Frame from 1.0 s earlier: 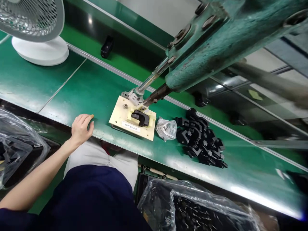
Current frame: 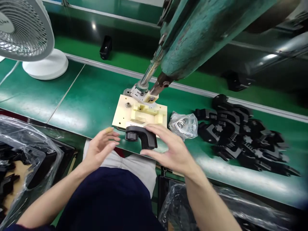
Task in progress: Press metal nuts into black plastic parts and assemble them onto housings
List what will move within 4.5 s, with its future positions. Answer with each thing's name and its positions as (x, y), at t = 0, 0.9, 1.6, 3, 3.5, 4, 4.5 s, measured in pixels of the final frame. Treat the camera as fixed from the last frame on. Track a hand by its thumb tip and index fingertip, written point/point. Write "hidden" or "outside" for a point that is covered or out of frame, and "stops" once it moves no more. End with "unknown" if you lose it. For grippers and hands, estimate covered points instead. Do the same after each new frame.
black plastic clamp with knob: (142, 135) (140, 156) (141, 152) (178, 160) (149, 157) (145, 172) (143, 162)
black plastic housing: (106, 47) (106, 47) (106, 47) hidden (96, 163) (107, 207) (100, 212)
left hand: (112, 141)/(112, 128) (118, 138)/(106, 114) (134, 157)/(126, 129) (122, 52)/(125, 50) (73, 153)/(99, 168) (103, 190)/(111, 193) (96, 204)/(106, 206)
right hand: (140, 147)/(144, 125) (136, 161)/(155, 156) (143, 161)/(154, 145) (175, 159)/(200, 159) (139, 157)/(156, 148) (133, 168)/(151, 159) (132, 162)/(146, 150)

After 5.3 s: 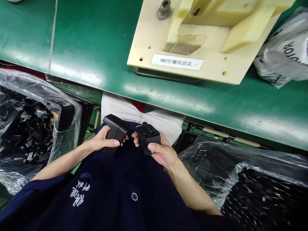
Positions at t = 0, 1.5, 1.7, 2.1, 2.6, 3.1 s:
black plastic clamp with knob: (148, 137) (128, 134) (128, 132) (130, 136) (134, 135) (136, 126)
black plastic housing: (116, 128) (116, 141) (117, 139) (119, 135) (120, 129) (118, 134)
left hand: (119, 142)/(124, 135) (123, 126)/(125, 135) unknown
right hand: (148, 144)/(139, 132) (139, 137)/(138, 139) (139, 134)/(138, 138) (135, 138)/(135, 139) (127, 138)/(130, 133) (125, 132)/(127, 125)

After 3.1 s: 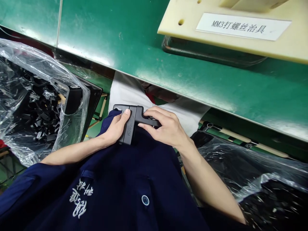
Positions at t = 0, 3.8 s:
left hand: (131, 108)/(136, 119) outside

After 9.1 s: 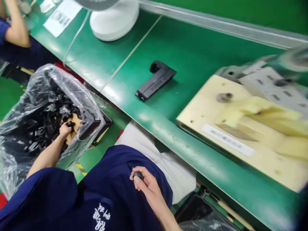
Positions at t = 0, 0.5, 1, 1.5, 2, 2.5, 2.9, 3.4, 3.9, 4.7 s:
black knob screw: (138, 176) (145, 168) outside (211, 215) outside outside outside outside stops
black plastic clamp bracket: hidden (98, 124) (193, 178) (191, 196) outside outside outside outside (300, 142) (299, 162)
right hand: (135, 175)/(132, 172) (142, 169)/(139, 157) outside/(224, 222) (196, 214)/(198, 184) outside/(255, 198) (262, 134)/(258, 115) (290, 154)/outside (275, 153)/outside (249, 147)/outside outside

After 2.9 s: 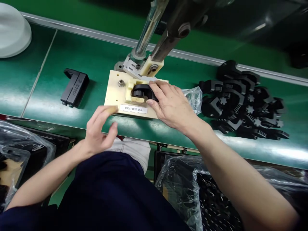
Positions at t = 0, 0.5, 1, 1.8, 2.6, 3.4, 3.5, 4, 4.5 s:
black knob screw: (138, 93) (132, 100) stops
black plastic clamp bracket: (148, 91) (149, 91) (147, 92) (145, 101) stops
left hand: (116, 122)/(121, 107) (138, 106)/(130, 82) (140, 106)/(129, 73) (135, 110)/(125, 82) stops
right hand: (146, 101)/(147, 82) (144, 103)/(146, 81) (140, 105)/(150, 84) (187, 100)/(183, 101) (191, 99)/(188, 99) (200, 99)/(201, 97) (198, 99)/(199, 96) (185, 103)/(182, 103) (201, 100)/(202, 100)

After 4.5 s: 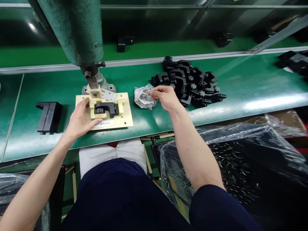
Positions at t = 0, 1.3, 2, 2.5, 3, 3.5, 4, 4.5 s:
small metal nut: (150, 94) (112, 145) (108, 145) (104, 145) (105, 144) (105, 143) (100, 135) (94, 96)
left hand: (104, 117)/(91, 97) (109, 142)/(108, 128) (107, 142)/(97, 129) (103, 145)/(97, 135) (102, 141)/(96, 133) (101, 143)/(97, 133) (99, 134)/(95, 123) (96, 97)/(86, 82)
right hand: (150, 92)/(151, 92) (116, 148)/(114, 152) (110, 144)/(109, 147) (106, 145)/(101, 145) (107, 143)/(106, 145) (106, 143)/(108, 147) (102, 132)/(102, 137) (97, 96)/(95, 99)

